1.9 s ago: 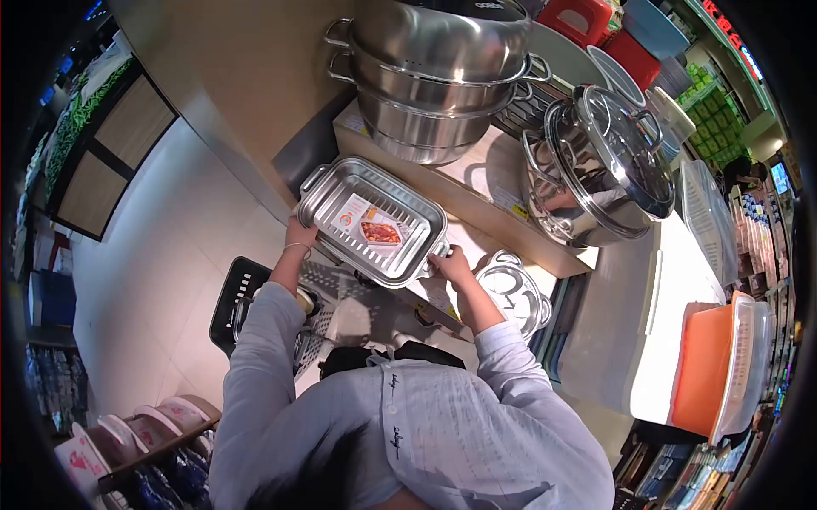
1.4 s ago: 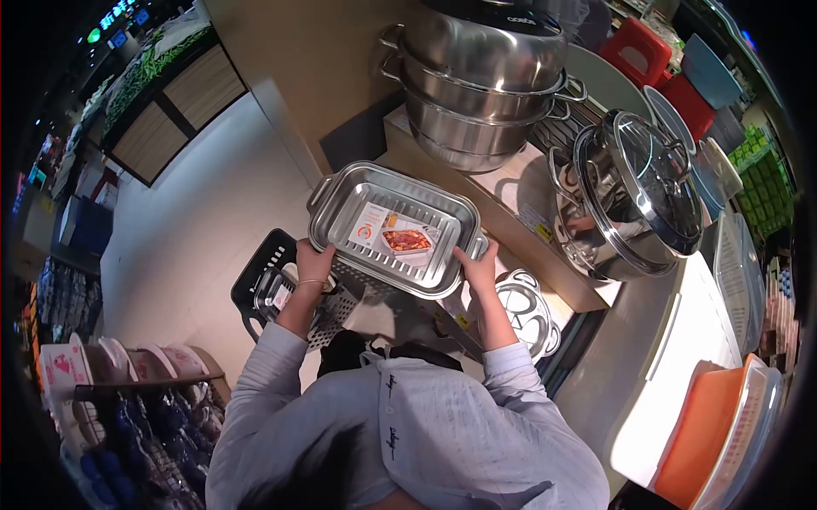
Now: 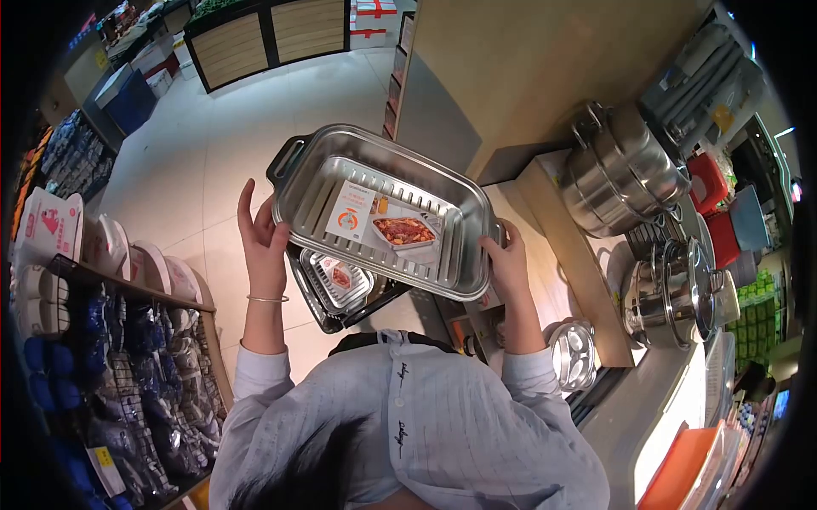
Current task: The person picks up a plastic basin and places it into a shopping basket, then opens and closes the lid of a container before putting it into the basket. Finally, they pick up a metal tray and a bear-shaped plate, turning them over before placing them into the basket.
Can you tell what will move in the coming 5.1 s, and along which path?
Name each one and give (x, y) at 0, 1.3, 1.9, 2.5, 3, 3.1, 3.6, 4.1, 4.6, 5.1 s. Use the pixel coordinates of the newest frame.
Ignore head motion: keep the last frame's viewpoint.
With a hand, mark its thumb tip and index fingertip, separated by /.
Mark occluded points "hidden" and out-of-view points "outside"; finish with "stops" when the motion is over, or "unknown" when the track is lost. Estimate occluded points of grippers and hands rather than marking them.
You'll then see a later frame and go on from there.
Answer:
large rectangular steel tray: (386, 214) (371, 238) (366, 243) (340, 253) (346, 242) (352, 234) (381, 253) (354, 238) (338, 233) (319, 241)
left hand: (283, 219)/(253, 183) (314, 151)/(316, 123) (266, 230)/(263, 217) (267, 282)/(267, 269) (227, 266)/(231, 256) (231, 269)/(227, 246) (263, 266)/(253, 244) (241, 266)/(217, 233) (226, 226)/(241, 220) (273, 194)/(262, 183)
right hand: (484, 236)/(497, 219) (400, 318)/(388, 342) (460, 275)/(464, 290) (426, 246)/(425, 265) (438, 238)/(429, 238) (438, 238)/(434, 234) (467, 205)/(456, 196) (457, 186)/(431, 178) (409, 198)/(405, 198) (360, 234)/(360, 225)

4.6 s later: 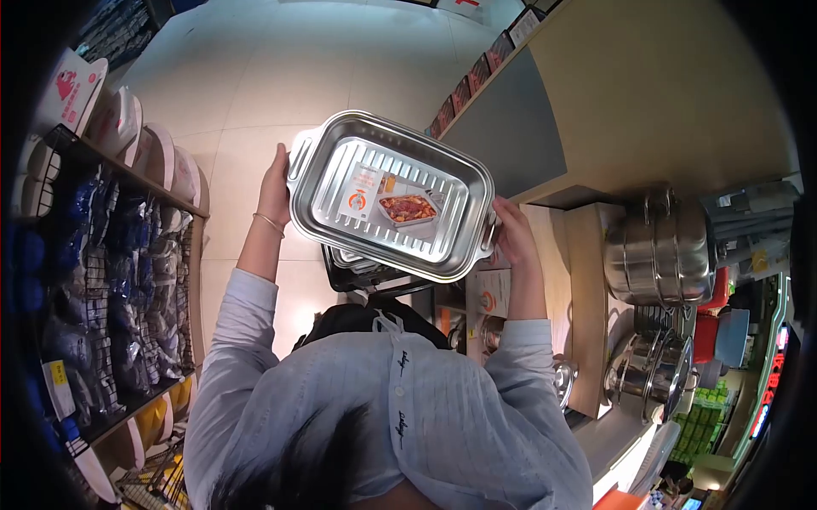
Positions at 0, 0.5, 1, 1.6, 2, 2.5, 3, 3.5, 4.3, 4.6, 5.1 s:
large rectangular steel tray: (392, 196) (352, 198) (349, 242) (350, 250) (349, 250) (347, 242) (346, 230) stops
black shopping basket: (373, 274) (373, 274) (373, 274) (373, 274) (373, 274) (373, 274) (449, 176) (492, 298) (486, 382) (489, 389) (486, 389)
bear-shaped steel plate: (563, 381) (563, 381) (563, 381) (563, 381) (563, 381) (563, 381) (563, 381) (563, 381) (551, 391) (544, 381) (544, 380)
left hand: (284, 149)/(303, 148) (337, 128)/(329, 110) (355, 170)/(353, 158) (348, 264)/(332, 268) (349, 273)/(346, 279) (348, 262)/(349, 266) (426, 265)/(423, 264) (435, 315)/(439, 295) (442, 350)/(441, 330) (448, 360)/(444, 340) (445, 368)/(439, 352)
right hand: (499, 203)/(489, 198) (418, 208)/(417, 197) (398, 238)/(390, 234) (391, 246)/(384, 241) (385, 243)/(383, 240) (386, 244)/(389, 239) (402, 234)/(400, 238) (446, 318)/(457, 300) (539, 421)/(542, 424) (538, 407)/(544, 419) (540, 410)/(538, 417)

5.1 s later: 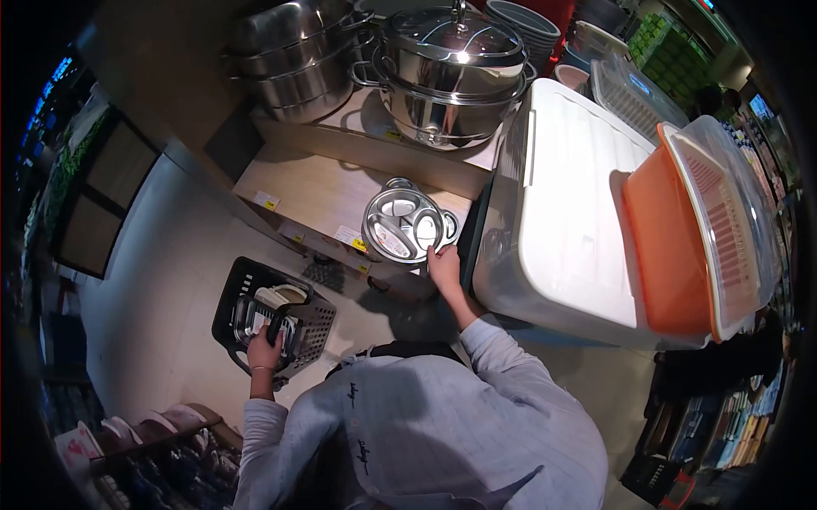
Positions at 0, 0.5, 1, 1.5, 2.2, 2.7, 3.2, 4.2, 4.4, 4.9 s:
black shopping basket: (273, 320) (270, 322) (267, 323) (270, 326) (256, 329) stops
bear-shaped steel plate: (405, 224) (404, 225) (407, 221) (396, 215) (368, 270) (366, 272) (357, 272) (336, 278) (337, 284) (395, 303)
left hand: (282, 334)/(271, 330) (280, 334)/(269, 329) (278, 331)/(268, 331) (279, 330)/(266, 322) (334, 309)/(318, 281) (335, 314)/(321, 289) (319, 314)/(326, 301) (310, 326)/(301, 303) (308, 326)/(288, 304) (353, 355)/(372, 340)
right hand: (428, 247)/(441, 252) (429, 247)/(442, 250) (435, 237)/(441, 245) (434, 231)/(438, 237) (425, 262)/(423, 263) (428, 262)/(424, 260) (420, 263)/(405, 247) (392, 282)/(382, 268) (390, 286)/(388, 267) (399, 263)/(378, 262)

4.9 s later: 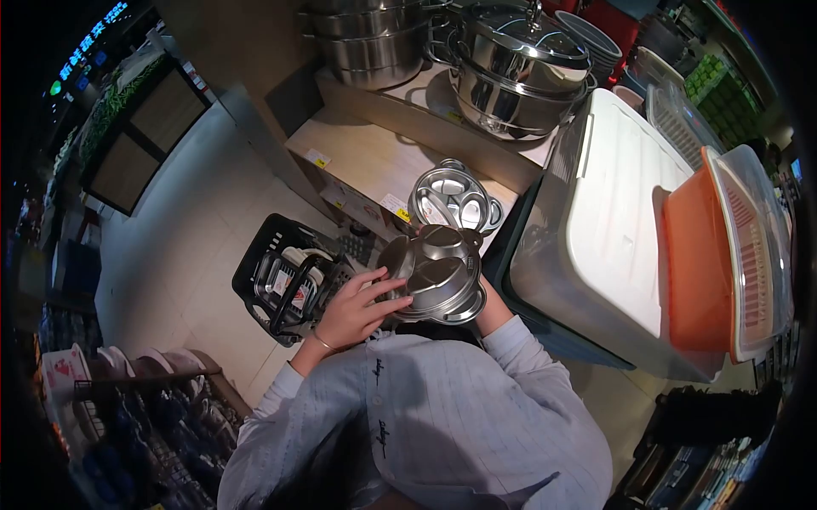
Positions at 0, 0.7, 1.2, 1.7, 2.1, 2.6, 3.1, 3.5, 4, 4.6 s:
bear-shaped steel plate: (431, 273) (402, 248) (377, 240) (385, 237) (385, 240) (386, 239) (395, 243) (399, 246) (396, 241) (380, 239)
left hand: (384, 311)/(409, 297) (393, 301)/(370, 246) (335, 260)/(347, 247) (328, 255)/(342, 245) (334, 260)/(344, 247) (337, 260)/(342, 243) (358, 274)/(348, 247) (360, 280)/(347, 250) (342, 259)/(351, 247) (329, 261)/(335, 249)
right hand: (444, 233)/(424, 229) (409, 256)/(406, 252) (421, 245)/(419, 245) (435, 231)/(439, 216) (435, 229)/(436, 218) (441, 228)/(439, 219) (445, 226)/(439, 222) (445, 228)/(447, 228) (454, 223)/(435, 228) (435, 218)/(417, 224)

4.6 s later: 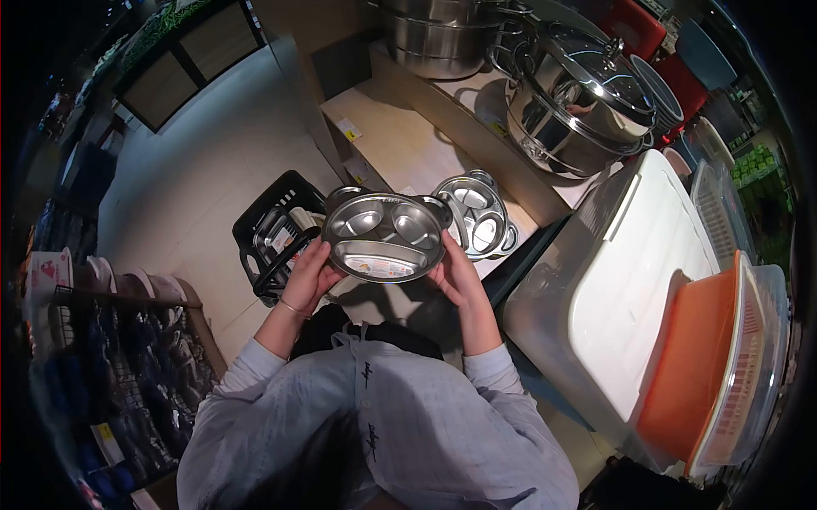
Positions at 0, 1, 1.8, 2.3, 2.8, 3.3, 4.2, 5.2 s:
bear-shaped steel plate: (384, 236) (250, 226) (283, 246) stops
left hand: (326, 244)/(336, 233) (240, 250)/(238, 248) (280, 258)/(276, 265) (279, 260)/(279, 266) (277, 257)/(277, 265) (280, 256)/(280, 262) (439, 210)/(430, 196) (426, 225)/(423, 222)
right hand: (447, 232)/(426, 231) (270, 219)/(270, 212) (304, 245)/(306, 242) (303, 257)/(307, 245) (301, 261)/(304, 243) (300, 246)/(307, 245) (477, 256)/(485, 268) (502, 236)/(506, 238)

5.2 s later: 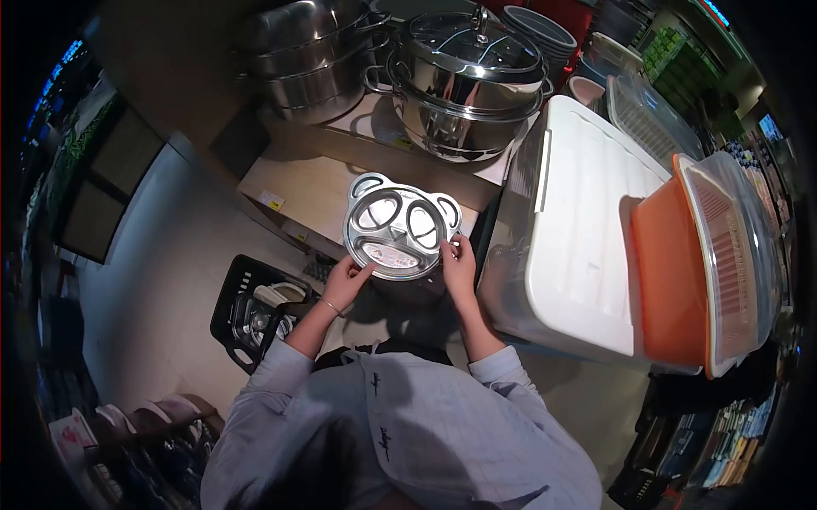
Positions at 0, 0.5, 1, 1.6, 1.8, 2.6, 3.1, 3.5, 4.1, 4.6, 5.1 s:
bear-shaped steel plate: (397, 231) (339, 260) (286, 277) (258, 298) (261, 297) (233, 322) (216, 306) (241, 283) (278, 286) (287, 281) (242, 296)
left hand: (371, 265)/(368, 262) (309, 300)/(303, 295) (265, 322)/(264, 316) (229, 346)/(221, 336) (242, 359)/(223, 345) (227, 341)/(215, 330) (253, 330)/(251, 317) (213, 328)/(222, 320) (277, 357)/(276, 329) (288, 357)/(290, 332) (244, 336)/(225, 329)
right hand: (443, 242)/(449, 241) (386, 242)/(390, 239) (317, 256)/(318, 244) (298, 286)/(300, 271) (297, 289)/(297, 273) (262, 313)/(251, 304) (204, 339)/(192, 323) (262, 257)/(269, 249) (265, 282)/(252, 282) (263, 268)/(242, 292) (272, 272)/(272, 271)

